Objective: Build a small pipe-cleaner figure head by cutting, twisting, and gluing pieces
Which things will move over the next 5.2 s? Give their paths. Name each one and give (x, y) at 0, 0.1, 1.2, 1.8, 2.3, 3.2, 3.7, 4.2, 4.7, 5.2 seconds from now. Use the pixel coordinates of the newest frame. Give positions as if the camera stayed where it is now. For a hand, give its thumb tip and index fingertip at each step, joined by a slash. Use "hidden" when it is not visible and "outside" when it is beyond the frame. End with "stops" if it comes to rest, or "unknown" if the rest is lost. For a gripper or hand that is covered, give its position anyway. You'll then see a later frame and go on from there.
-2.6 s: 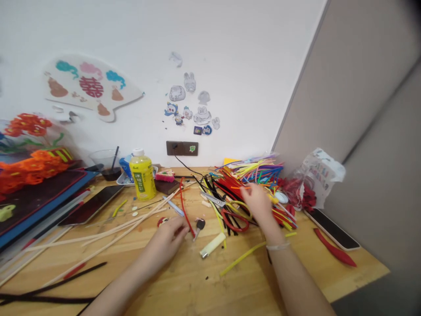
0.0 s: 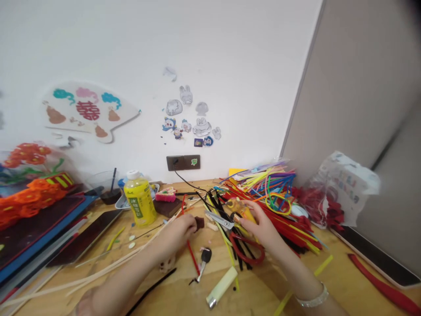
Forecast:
yellow hot glue gun: (242, 211) (243, 209) (202, 269) (194, 265) (196, 265) (198, 259) (200, 268) (200, 263) (225, 245) (223, 244)
left hand: (196, 225)/(196, 233) (196, 222)/(195, 230) (199, 291)/(201, 301) (198, 294)/(195, 312) (201, 292)/(195, 310) (196, 297)/(197, 302) (200, 289)/(190, 311) (194, 292)/(191, 307) (179, 286)/(182, 295) (177, 290)/(179, 296)
right hand: (241, 219)/(242, 203) (241, 218)/(243, 201) (197, 298)/(203, 245) (195, 310)/(199, 244) (198, 293)/(203, 242) (197, 288)/(207, 239) (200, 289)/(212, 244) (199, 286)/(212, 240) (228, 253)/(231, 226) (228, 253)/(228, 228)

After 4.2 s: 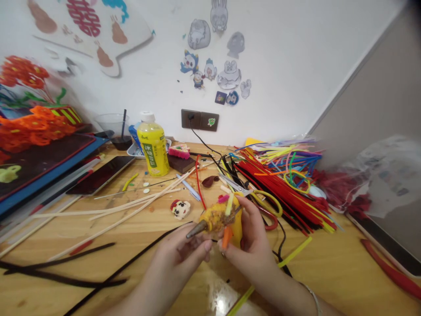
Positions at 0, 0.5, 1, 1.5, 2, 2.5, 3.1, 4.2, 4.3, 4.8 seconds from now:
yellow hot glue gun: (222, 219) (248, 207) (244, 206) (244, 206) (243, 207) (243, 208) (243, 209) (245, 208) (244, 208) (257, 187)
short black pipe-cleaner piece: hidden (206, 231) (204, 233) (204, 233) (203, 234) (204, 233) (204, 234) (202, 234) (201, 233) (190, 213)
left hand: (213, 242)/(208, 254) (200, 235)/(202, 244) (198, 239)/(201, 244) (197, 237)/(201, 244) (194, 238)/(199, 245) (196, 239)/(200, 246) (195, 239)/(201, 246) (194, 238)/(198, 245) (192, 238)/(196, 244) (186, 216)/(187, 220)
right hand: (220, 239)/(236, 200) (250, 215)/(260, 190) (249, 215)/(255, 192) (251, 216)/(256, 193) (251, 217)/(256, 194) (253, 217)/(256, 195) (254, 217)/(256, 195) (256, 216)/(259, 195) (256, 215)/(257, 194) (259, 193)/(263, 179)

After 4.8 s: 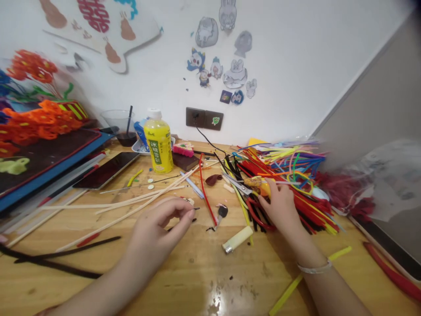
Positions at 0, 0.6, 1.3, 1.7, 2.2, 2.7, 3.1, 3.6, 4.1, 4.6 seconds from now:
short black pipe-cleaner piece: (196, 209) (200, 214) (210, 239) (210, 243) stops
tiny black pipe-cleaner bit: (210, 229) (207, 230) (208, 241) (209, 243) (207, 244) stops
left hand: (192, 212)/(192, 216) (195, 215)/(197, 222) (207, 240)/(206, 249) (205, 243)/(206, 251) (204, 244)/(205, 254) (204, 246)/(205, 254) (202, 247)/(204, 256) stops
right hand: (262, 192)/(266, 179) (214, 228)/(214, 229) (214, 236)/(217, 241) (215, 240)/(215, 248) (213, 241)/(213, 250) (213, 243)/(215, 250) stops

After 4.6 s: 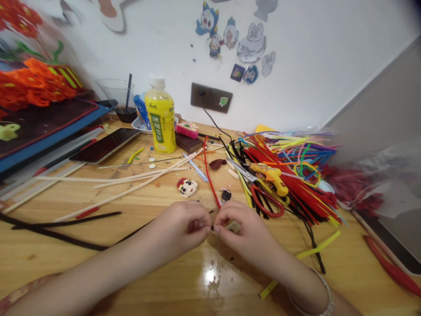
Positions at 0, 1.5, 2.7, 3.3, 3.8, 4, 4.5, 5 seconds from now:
short black pipe-cleaner piece: (211, 227) (212, 223) (210, 215) (211, 218) (211, 215) (209, 213) (213, 220) (212, 219)
tiny black pipe-cleaner bit: (212, 228) (214, 224) (212, 218) (213, 220) (212, 218) (210, 216) (214, 222) (213, 221)
left hand: (205, 228)/(205, 239) (209, 223)/(208, 233) (210, 219)/(207, 225) (211, 221)/(207, 229) (211, 218)/(206, 225) (212, 218)/(206, 224) (210, 221)/(207, 230) (211, 221)/(207, 230)
right hand: (217, 226)/(218, 235) (219, 221)/(219, 230) (260, 182)/(259, 189) (215, 223)/(211, 221) (369, 166)/(383, 184) (298, 174)/(324, 162) (224, 211)/(228, 233) (305, 169)/(300, 170)

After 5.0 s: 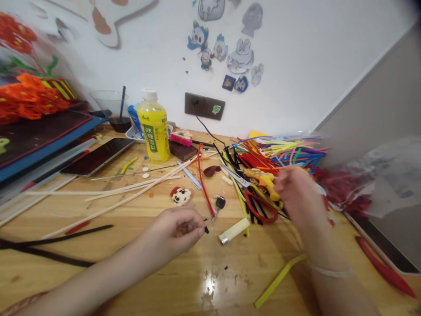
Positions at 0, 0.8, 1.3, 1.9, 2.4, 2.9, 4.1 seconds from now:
short black pipe-cleaner piece: (205, 228) (196, 240) (199, 231) (204, 219) (200, 225) (196, 223) hidden
tiny black pipe-cleaner bit: (207, 230) (196, 243) hidden hidden hidden (197, 226) hidden
left hand: (205, 230)/(201, 240) (186, 241)/(189, 252) (196, 221)/(195, 231) (201, 220)/(197, 235) unknown
right hand: (294, 175)/(289, 176) (206, 220)/(208, 223) (212, 217)/(209, 224) (209, 219)/(207, 224) (203, 225)/(201, 226) (251, 190)/(247, 193) (208, 228)/(206, 228)

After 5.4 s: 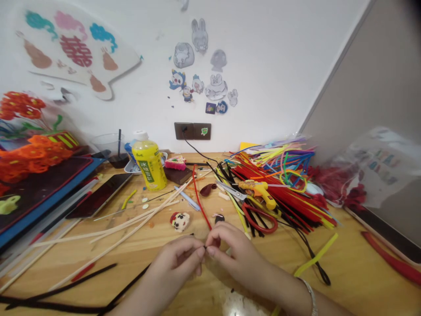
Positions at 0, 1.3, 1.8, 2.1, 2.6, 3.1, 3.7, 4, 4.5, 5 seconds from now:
yellow hot glue gun: (260, 190) (260, 190) (256, 186) (255, 186) (230, 201) (226, 207) stops
short black pipe-cleaner piece: (205, 248) (205, 245) (198, 237) (197, 234) (193, 228) stops
left hand: (206, 251)/(203, 270) (201, 247)/(204, 256) (196, 244)/(194, 248) (196, 239)/(194, 244) (187, 231)/(191, 238) stops
right hand: (209, 248)/(208, 253) (207, 249)/(206, 251) (256, 190)/(264, 188) (253, 191)/(260, 181) (238, 213)/(237, 187) (238, 217)/(235, 192) stops

